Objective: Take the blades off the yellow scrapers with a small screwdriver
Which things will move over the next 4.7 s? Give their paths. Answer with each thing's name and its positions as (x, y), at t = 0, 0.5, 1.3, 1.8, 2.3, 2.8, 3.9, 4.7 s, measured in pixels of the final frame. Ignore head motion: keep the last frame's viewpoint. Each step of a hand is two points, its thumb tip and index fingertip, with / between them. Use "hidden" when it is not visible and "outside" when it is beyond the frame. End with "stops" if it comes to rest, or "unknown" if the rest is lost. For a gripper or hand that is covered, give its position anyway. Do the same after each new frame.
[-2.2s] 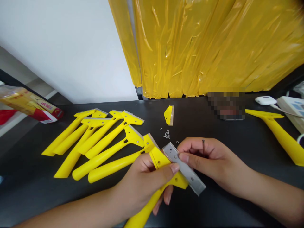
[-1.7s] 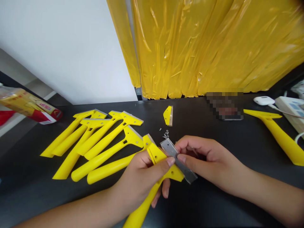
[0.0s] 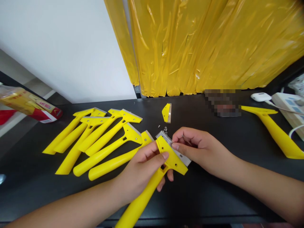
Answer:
yellow scraper: (153, 182) (156, 178) (153, 177) (153, 176) (153, 177) (153, 177) (145, 172) (150, 173)
metal scraper blade: (175, 148) (174, 146) (172, 146) (170, 147) (168, 144) (168, 145) (168, 141) (164, 138)
left hand: (172, 151)/(173, 156) (174, 152)/(173, 155) (167, 148)/(170, 151) (163, 145)/(164, 157) (171, 148)/(168, 144) (168, 147)/(166, 143) (161, 140)/(171, 137) (164, 141)/(164, 133)
right hand: (171, 144)/(174, 149) (171, 143)/(175, 148) (171, 143)/(174, 151) (169, 146)/(176, 153) (167, 152)/(174, 154) (171, 146)/(177, 156) (176, 162)/(166, 147) (170, 152)/(179, 161)

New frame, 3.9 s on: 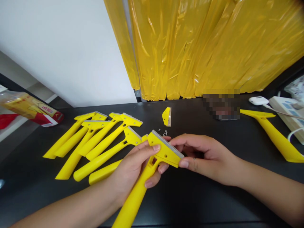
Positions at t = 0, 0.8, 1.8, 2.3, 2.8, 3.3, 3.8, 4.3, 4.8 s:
yellow scraper: (146, 176) (151, 177) (156, 167) (179, 219) (170, 205) (151, 173) (144, 169) (143, 170) (146, 172)
metal scraper blade: (169, 144) (165, 142) (196, 176) (214, 196) (192, 173) (162, 145) (153, 139) (151, 138) (155, 141)
small screwdriver: hidden hidden (201, 149) (193, 146) (187, 144) (183, 143) (184, 142) (185, 142) (187, 142)
left hand: (162, 144)/(171, 141) (165, 145)/(165, 137) (166, 171)/(180, 156) (214, 223)/(196, 184) (188, 180)/(191, 204) (160, 151)/(164, 171) (154, 146)/(157, 163) (154, 146)/(156, 159) (158, 148)/(162, 165)
right hand: (177, 166)/(167, 151) (170, 156)/(180, 165) (181, 148)/(190, 162) (185, 201)/(196, 189) (173, 164)/(185, 176) (182, 140)/(168, 132) (178, 143)/(174, 145) (175, 136)/(178, 141) (172, 144)/(176, 153)

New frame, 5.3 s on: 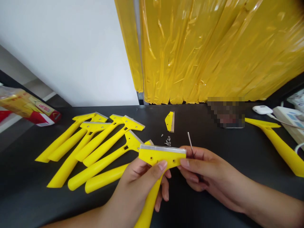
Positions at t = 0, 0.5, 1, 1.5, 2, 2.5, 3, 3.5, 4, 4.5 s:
yellow scraper: (154, 184) (154, 183) (145, 176) (142, 174) (143, 173) (143, 174) (142, 174) (143, 174) stops
metal scraper blade: (163, 149) (163, 148) (151, 142) (147, 138) (148, 139) (148, 139) (148, 138) (148, 139) (148, 139) (149, 140)
small screwdriver: (193, 153) (193, 151) (197, 144) (193, 132) (202, 127) (190, 131) (190, 130) (189, 129) (189, 130) (192, 130)
left hand: (168, 159)/(169, 170) (165, 158)/(171, 171) (157, 154)/(158, 166) (153, 148)/(153, 161) (154, 150)/(156, 162) (155, 150)/(156, 163) (156, 150)/(155, 161) (155, 150)/(156, 163) stops
right hand: (178, 163)/(180, 165) (174, 164)/(183, 165) (196, 133)/(183, 144) (190, 132)/(193, 130) (196, 134)/(190, 128) (190, 127)/(192, 128) (191, 123)/(191, 127) (191, 123)/(191, 127) (191, 123)/(190, 127) (195, 122)/(194, 126)

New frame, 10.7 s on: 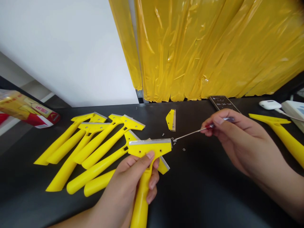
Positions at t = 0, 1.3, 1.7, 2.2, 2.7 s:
yellow scraper: (145, 177) (149, 182) stops
metal scraper blade: (150, 142) (155, 146) stops
small screwdriver: (207, 128) (200, 142) (199, 142) (198, 140) (200, 143)
small metal fastener: (175, 141) (166, 155) stops
left hand: (156, 151)/(155, 163) (160, 156)/(161, 174) stops
right hand: (214, 118)/(211, 124) (207, 136)/(201, 138) (205, 137)/(199, 139) (203, 135)/(198, 137) (207, 136)/(201, 138)

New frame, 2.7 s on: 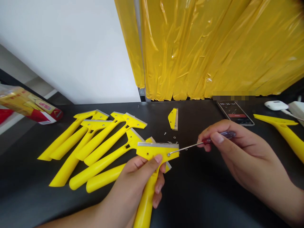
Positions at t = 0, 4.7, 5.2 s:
yellow scraper: (152, 181) (157, 185) (155, 181)
metal scraper blade: (158, 145) (166, 149) (160, 142)
small screwdriver: (204, 142) (208, 172) (207, 155)
small metal fastener: (169, 155) (175, 160) (170, 150)
left hand: (164, 155)/(163, 173) (172, 163)/(170, 182) (168, 156)/(168, 174)
right hand: (211, 135)/(205, 138) (209, 181)/(211, 186) (206, 160)/(216, 170)

